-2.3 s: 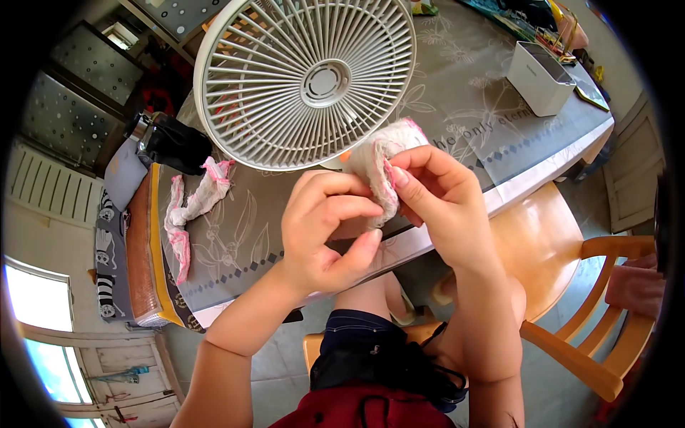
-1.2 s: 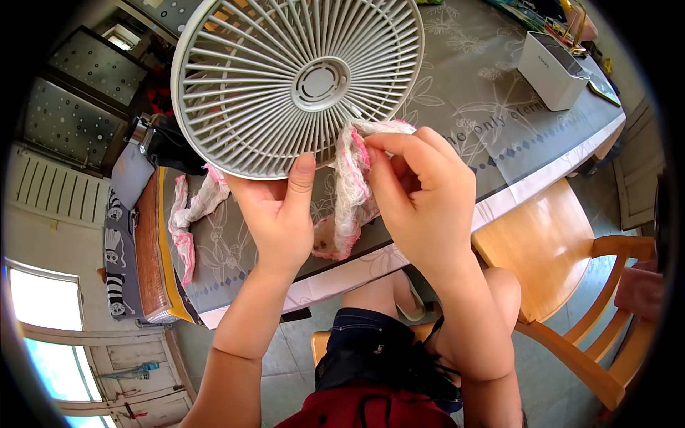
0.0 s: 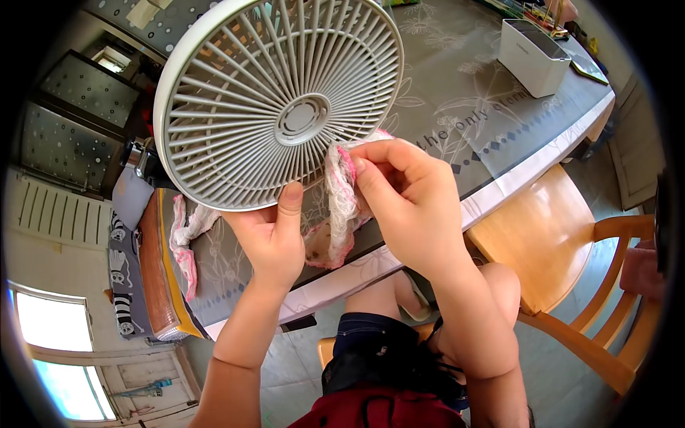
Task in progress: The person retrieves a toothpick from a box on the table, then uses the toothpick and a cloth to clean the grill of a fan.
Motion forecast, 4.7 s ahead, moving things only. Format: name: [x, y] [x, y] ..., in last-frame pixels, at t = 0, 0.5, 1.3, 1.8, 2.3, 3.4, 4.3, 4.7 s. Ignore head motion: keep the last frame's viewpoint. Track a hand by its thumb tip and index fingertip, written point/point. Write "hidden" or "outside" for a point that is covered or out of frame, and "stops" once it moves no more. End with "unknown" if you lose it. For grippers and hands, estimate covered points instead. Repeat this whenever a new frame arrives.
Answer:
white desk fan: [301, 119] [310, 118] [278, 110] [278, 109] [298, 114] [275, 111] [267, 108] [267, 108]
stained white cloth with pink trim: [342, 198] [340, 196] [339, 202] [332, 202] [337, 200] [343, 208] [312, 212] [299, 229]
left hand: [298, 187]/[248, 151] [296, 182]/[247, 150] [279, 175]/[239, 151] [275, 175]/[231, 147] [294, 182]/[243, 146] [275, 172]/[233, 147] [329, 217]/[305, 186] [285, 204]/[213, 190]
right hand: [360, 164]/[352, 156] [361, 166]/[356, 155] [347, 167]/[336, 161] [345, 176]/[345, 167] [352, 174]/[356, 164] [355, 169]/[345, 165] [359, 191]/[358, 188] [349, 179]/[350, 167]

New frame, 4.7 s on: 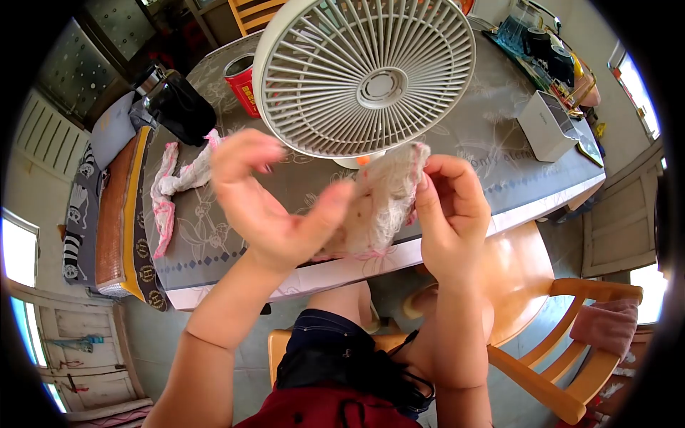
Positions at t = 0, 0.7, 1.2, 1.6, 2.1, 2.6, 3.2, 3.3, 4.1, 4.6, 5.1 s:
white desk fan: [381, 87] [387, 86] [381, 86] [387, 85] [395, 90] [403, 89] [393, 87] [390, 84] [397, 86] [395, 87] [398, 92]
stained white cloth with pink trim: [380, 203] [365, 190] [374, 207] stops
wooden toothpick: hidden hidden [409, 219] [426, 184] [404, 169] [395, 147] [401, 143] [398, 147] [394, 136] [387, 145] [389, 147]
left hand: [351, 178]/[290, 137] [323, 139]/[313, 106] [320, 138]/[310, 105] [322, 140]/[312, 105] [340, 148]/[319, 111] [341, 150]/[312, 108] [330, 147]/[306, 110] [329, 145]/[308, 108] [340, 148]/[311, 111] [339, 147]/[309, 113] [341, 151]/[310, 116]
right hand: [410, 176]/[414, 167] [388, 164]/[389, 152] [419, 224]/[417, 211] [411, 177]/[416, 166] [397, 167]/[407, 159] [393, 157]/[403, 157] [399, 159]/[411, 154] [398, 162]/[410, 158] [392, 155]/[404, 147] [386, 162]/[394, 156] [388, 161]/[396, 155]

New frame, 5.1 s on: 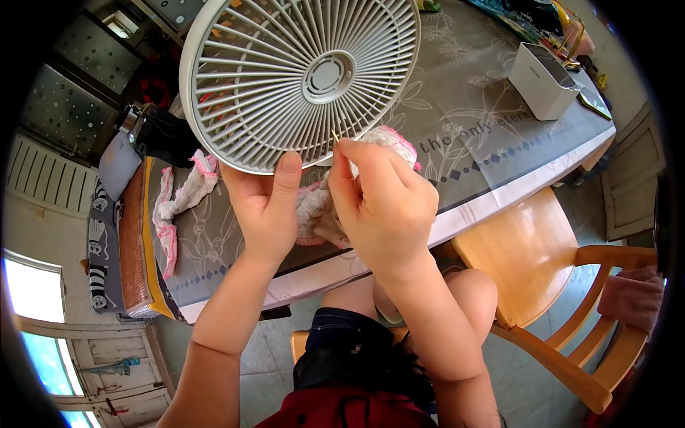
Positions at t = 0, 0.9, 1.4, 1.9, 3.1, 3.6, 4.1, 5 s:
wooden toothpick: [336, 138] [335, 124] [334, 129] [337, 137] [342, 159] [336, 138] [337, 144] [332, 128]
left hand: [290, 154]/[257, 124] [286, 149]/[254, 120] [288, 150]/[256, 120] [281, 150]/[251, 120] [274, 147]/[255, 118] [279, 148]/[256, 118] [281, 152]/[253, 123] [279, 146]/[254, 118]

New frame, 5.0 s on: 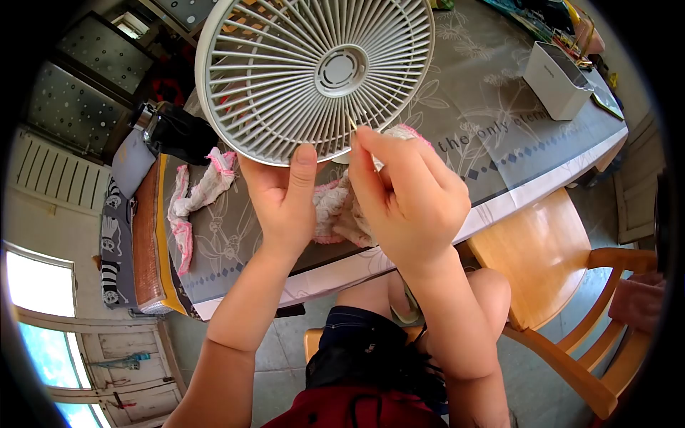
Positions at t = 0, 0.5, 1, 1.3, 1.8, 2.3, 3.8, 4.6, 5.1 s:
wooden toothpick: [354, 126] [335, 141] [340, 139] [330, 147] [352, 134] [366, 152] [434, 194] [359, 157] [337, 152]
left hand: [300, 143]/[273, 116] [301, 145]/[272, 116] [298, 147]/[273, 116] [299, 147]/[274, 117] [301, 149]/[275, 114] [297, 144]/[273, 113] [273, 150]/[249, 111] [267, 150]/[253, 120] [268, 151]/[260, 121]
right hand: [360, 150]/[366, 138] [344, 157]/[344, 149] [353, 155]/[354, 146] [340, 159]/[340, 148] [348, 136]/[354, 127] [371, 159]/[377, 148] [446, 200]/[445, 192] [378, 158]/[382, 151] [365, 167]/[369, 163]

